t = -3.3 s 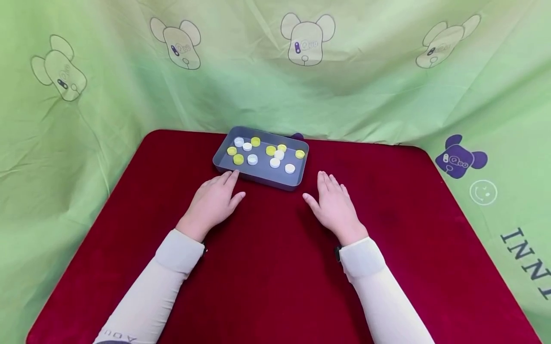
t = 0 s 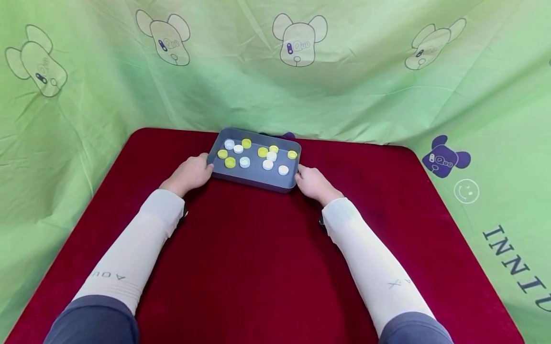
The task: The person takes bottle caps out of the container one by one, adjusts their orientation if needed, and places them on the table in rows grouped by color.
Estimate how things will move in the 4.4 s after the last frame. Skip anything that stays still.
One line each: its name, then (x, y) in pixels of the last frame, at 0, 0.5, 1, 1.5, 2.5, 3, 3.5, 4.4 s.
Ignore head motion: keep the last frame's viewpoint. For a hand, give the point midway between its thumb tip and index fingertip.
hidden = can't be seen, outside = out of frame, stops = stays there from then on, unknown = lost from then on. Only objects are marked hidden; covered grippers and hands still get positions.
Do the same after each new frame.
gray rectangular tray: (254, 161) (257, 163) (260, 168) (264, 171) (276, 175) stops
left hand: (213, 160) (216, 166) (219, 171) (224, 177) (236, 187) (238, 189) (238, 189) (238, 177)
right hand: (300, 169) (305, 171) (308, 173) (315, 175) (328, 180) (331, 182) stops

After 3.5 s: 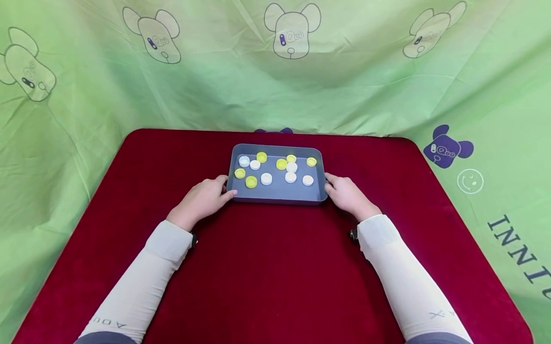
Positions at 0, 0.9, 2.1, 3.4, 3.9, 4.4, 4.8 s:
left hand: (236, 187) (236, 175) (241, 163) (248, 175) (247, 176) (249, 171) (248, 169)
right hand: (330, 178) (330, 178) (328, 159) stops

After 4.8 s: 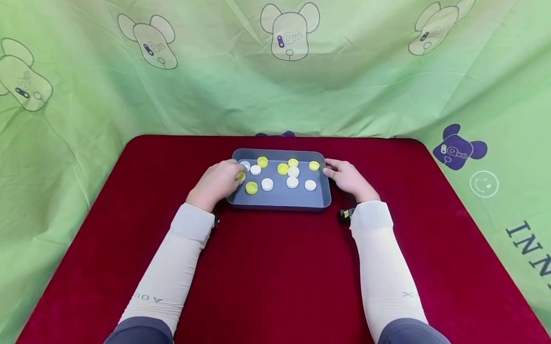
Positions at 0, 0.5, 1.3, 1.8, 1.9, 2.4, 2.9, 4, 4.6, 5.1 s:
yellow bottle cap: (240, 176) (243, 176) (238, 190) (230, 202) (229, 203) (227, 213) (223, 221) (221, 226) stops
left hand: (248, 175) (251, 177) (248, 192) (240, 203) (239, 205) (238, 215) (232, 223) (229, 230) stops

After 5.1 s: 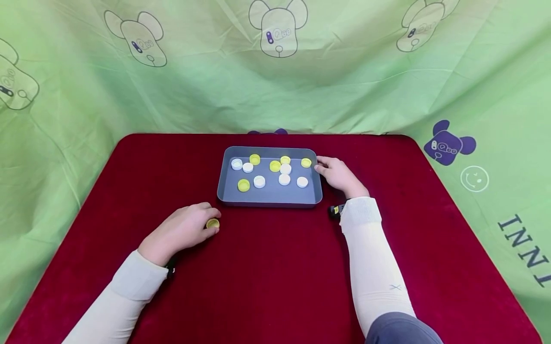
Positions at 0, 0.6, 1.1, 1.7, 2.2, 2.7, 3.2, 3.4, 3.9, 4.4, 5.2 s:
left hand: (222, 225) (225, 209) (235, 197) (239, 177) (240, 171) (245, 169) (249, 170) (251, 174) (254, 185) stops

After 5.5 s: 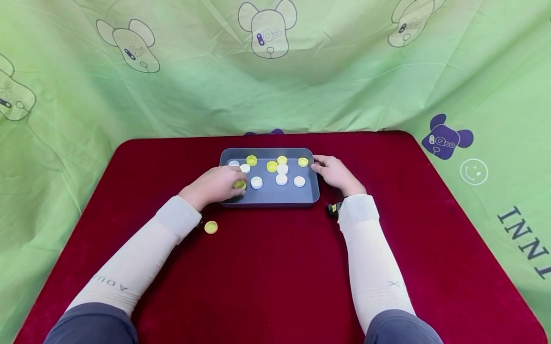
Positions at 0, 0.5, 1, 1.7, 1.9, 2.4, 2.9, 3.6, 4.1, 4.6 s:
yellow bottle cap: (239, 184) (236, 188) (235, 190) (231, 197) (231, 198) (229, 204) (228, 208) (228, 216) (226, 220) (226, 222)
left hand: (249, 190) (247, 192) (247, 193) (242, 198) (241, 201) (241, 208) (239, 212) (239, 218) (237, 223) (236, 225)

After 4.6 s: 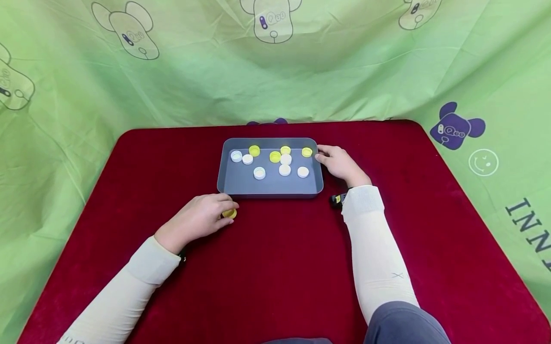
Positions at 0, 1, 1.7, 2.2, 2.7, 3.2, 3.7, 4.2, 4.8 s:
left hand: (239, 216) (240, 220) (240, 220) (240, 221) (241, 219) (242, 212) (247, 202) (251, 189) (252, 179)

